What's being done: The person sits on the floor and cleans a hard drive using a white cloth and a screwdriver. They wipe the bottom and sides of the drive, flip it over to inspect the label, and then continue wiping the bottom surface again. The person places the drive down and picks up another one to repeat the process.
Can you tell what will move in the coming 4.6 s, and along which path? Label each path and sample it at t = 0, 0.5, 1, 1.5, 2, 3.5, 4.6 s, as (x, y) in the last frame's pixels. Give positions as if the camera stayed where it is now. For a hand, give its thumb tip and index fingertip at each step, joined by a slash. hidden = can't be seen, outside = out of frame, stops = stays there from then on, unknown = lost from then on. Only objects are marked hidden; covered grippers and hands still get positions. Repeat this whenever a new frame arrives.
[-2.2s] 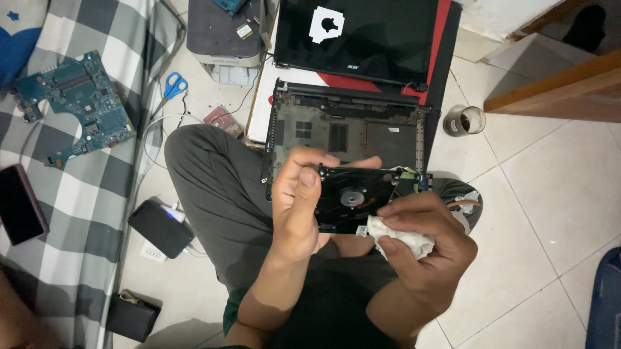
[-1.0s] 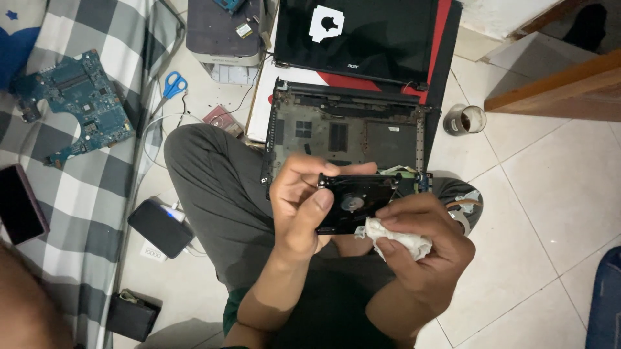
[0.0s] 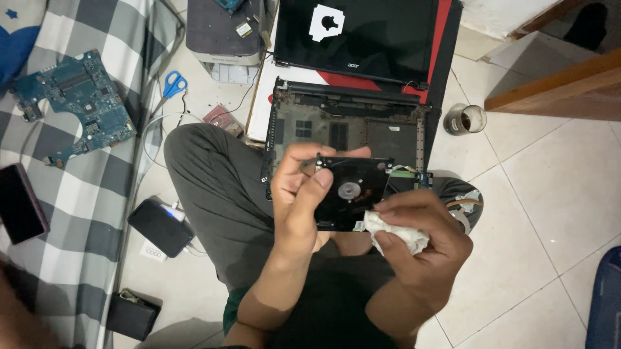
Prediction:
black laptop hard drive: (349, 193) (347, 190) (342, 185) (333, 174) (327, 169) (332, 171) (341, 179)
crumpled white cloth: (400, 234) (405, 228) (406, 220) (372, 227) (364, 223) (381, 222) (399, 229)
left hand: (327, 172)/(330, 158) (325, 168)/(324, 155) (319, 163)/(317, 150) (307, 157)/(304, 145) (301, 157)/(294, 145) (306, 157)/(301, 142) (314, 157)/(311, 144)
right hand: (376, 228)/(384, 216) (387, 221)/(392, 210) (386, 211)/(393, 203) (352, 217)/(348, 209) (344, 217)/(342, 205) (354, 215)/(359, 203) (370, 218)/(377, 210)

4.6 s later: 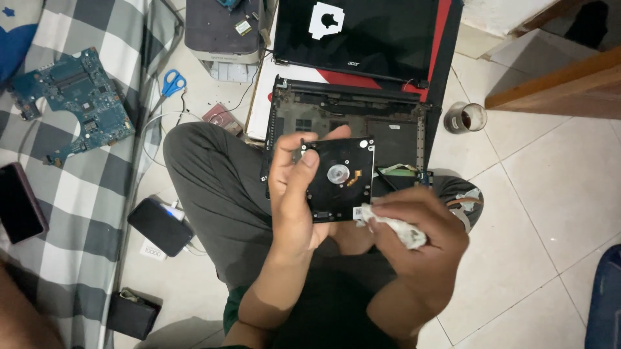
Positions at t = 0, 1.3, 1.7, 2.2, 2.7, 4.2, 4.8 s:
black laptop hard drive: (340, 178) (360, 180) (356, 177) (356, 185) (364, 187) (230, 141) (271, 138)
crumpled white cloth: (398, 228) (399, 205) (389, 210) (421, 208) (409, 203) (369, 248) (377, 242)
left hand: (312, 156)/(310, 143) (349, 171)/(343, 162) (345, 166)/(341, 158) (340, 163)/(333, 158) (358, 173)/(352, 167) (199, 124)/(199, 106) (233, 122)/(259, 96)
right hand: (369, 217)/(376, 209) (378, 188)/(381, 182) (365, 197)/(367, 190) (402, 189)/(406, 185) (388, 184)/(393, 176) (362, 254)/(356, 247) (387, 222)/(385, 218)

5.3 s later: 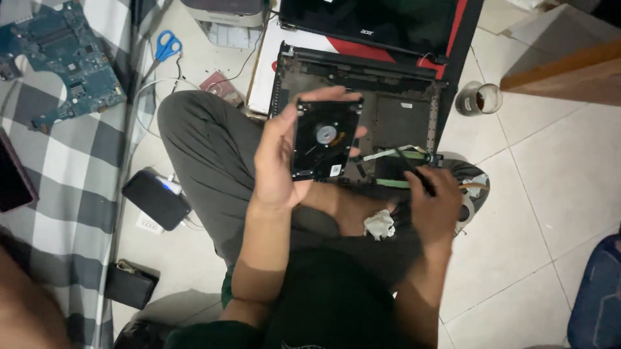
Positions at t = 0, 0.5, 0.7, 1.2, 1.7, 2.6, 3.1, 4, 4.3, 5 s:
black laptop hard drive: (324, 139) (351, 153) (354, 154) (355, 154) (357, 155) (353, 144) (359, 144) (362, 149) stops
black screwdriver: (417, 174) (390, 187) (394, 188) (397, 191) (399, 193) (393, 187) (403, 196) (398, 193) (393, 191) (401, 194)
left hand: (291, 108)/(342, 93) (340, 132)/(378, 120) (343, 134)/(380, 124) (344, 135)/(382, 125) (346, 136)/(384, 125) (346, 136)/(376, 120) (351, 148)/(380, 131) (356, 152)/(381, 136) (356, 151)/(382, 135) (358, 154)/(389, 140)
right hand: (408, 173)/(415, 169) (393, 192)/(400, 176) (399, 193)/(405, 176) (401, 197)/(404, 182) (399, 197)/(405, 183) (410, 193)/(402, 187) (392, 194)/(408, 193) (385, 191)/(402, 188) (392, 192)/(393, 185) (386, 188)/(399, 183)

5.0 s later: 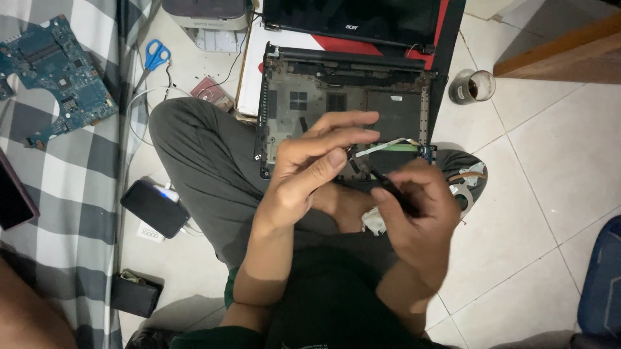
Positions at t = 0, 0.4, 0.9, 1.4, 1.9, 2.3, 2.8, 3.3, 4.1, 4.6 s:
black laptop hard drive: (350, 151) (369, 161) (370, 161) (343, 170) (342, 168) (343, 167) (342, 167) (342, 166) (342, 168) (348, 166)
black screwdriver: (392, 191) (410, 191) (413, 187) (402, 174) (402, 170) (403, 169) (405, 164) (402, 167) (400, 171) (415, 164)
left hand: (343, 154)/(373, 138) (364, 160)/(391, 147) (367, 163)/(392, 151) (371, 166)/(394, 152) (372, 164)/(392, 147) (371, 163)/(392, 146) (372, 165)/(395, 147) (372, 161)/(392, 140) (373, 166)/(389, 143) (378, 173)/(382, 160)
right hand: (377, 186)/(389, 179) (369, 168)/(376, 171) (379, 168)/(383, 171) (382, 170)/(385, 171) (381, 168)/(384, 171) (383, 168)/(383, 168) (385, 166)/(389, 167) (383, 163)/(387, 165) (387, 168)/(390, 165) (397, 169)/(401, 171)

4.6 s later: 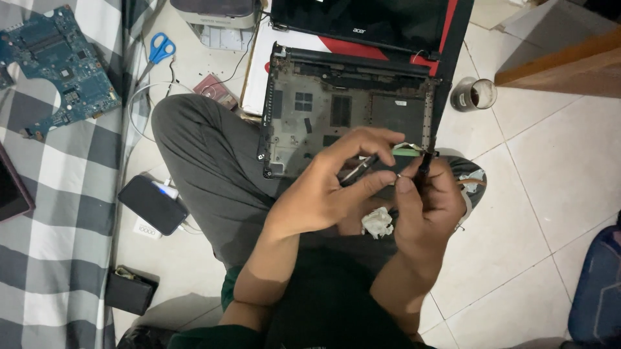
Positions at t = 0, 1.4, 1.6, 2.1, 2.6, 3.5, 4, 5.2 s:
black laptop hard drive: (359, 170) (344, 171) (363, 190) (371, 190) (376, 178) (368, 155) (377, 161) (380, 186)
black screwdriver: (423, 170) (387, 163) (396, 176) (406, 178) (416, 164) (422, 148) (436, 153) (443, 170)
left hand: (388, 177)/(393, 165) (260, 73)/(265, 81) (188, 4)/(193, 4) outside (170, 5)/outside (330, 148)/(343, 164) (335, 155)/(353, 166) (338, 177)/(354, 168)
right hand: (405, 174)/(408, 176) (370, 168)/(370, 171) (385, 187)/(385, 186) (391, 189)/(389, 185) (399, 179)/(398, 172) (397, 159)/(398, 143) (409, 161)/(405, 151) (402, 176)/(408, 170)

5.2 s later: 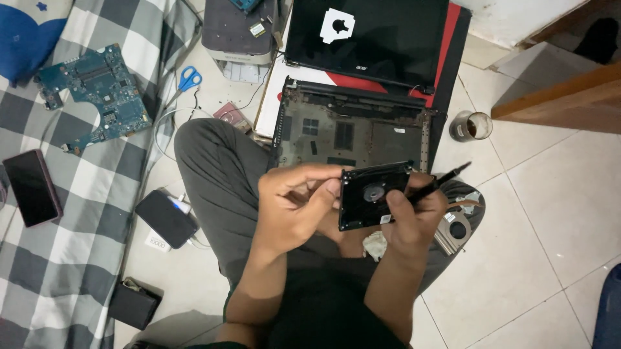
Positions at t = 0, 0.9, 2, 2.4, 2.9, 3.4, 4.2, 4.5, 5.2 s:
black laptop hard drive: (374, 196) (369, 194) (370, 179) (331, 179) (306, 165) (313, 163) (276, 147) (272, 147) (264, 151)
black screwdriver: (434, 186) (407, 175) (423, 171) (386, 164) (342, 156) (362, 155) (368, 189) (369, 187) (351, 186)
left hand: (333, 182)/(347, 174) (339, 186)/(351, 165) (330, 170)/(337, 158) (290, 163)/(303, 157) (278, 151)/(301, 137) (295, 141)/(306, 141) (229, 111)/(318, 97) (223, 117)/(301, 97) (206, 130)/(287, 95)
right hand: (396, 191)/(402, 185) (387, 178)/(376, 166) (392, 169)/(389, 161) (350, 166)/(352, 172) (325, 160)/(323, 155) (343, 163)/(346, 154) (369, 192)/(364, 170) (351, 242)/(363, 158) (367, 198)/(360, 184)

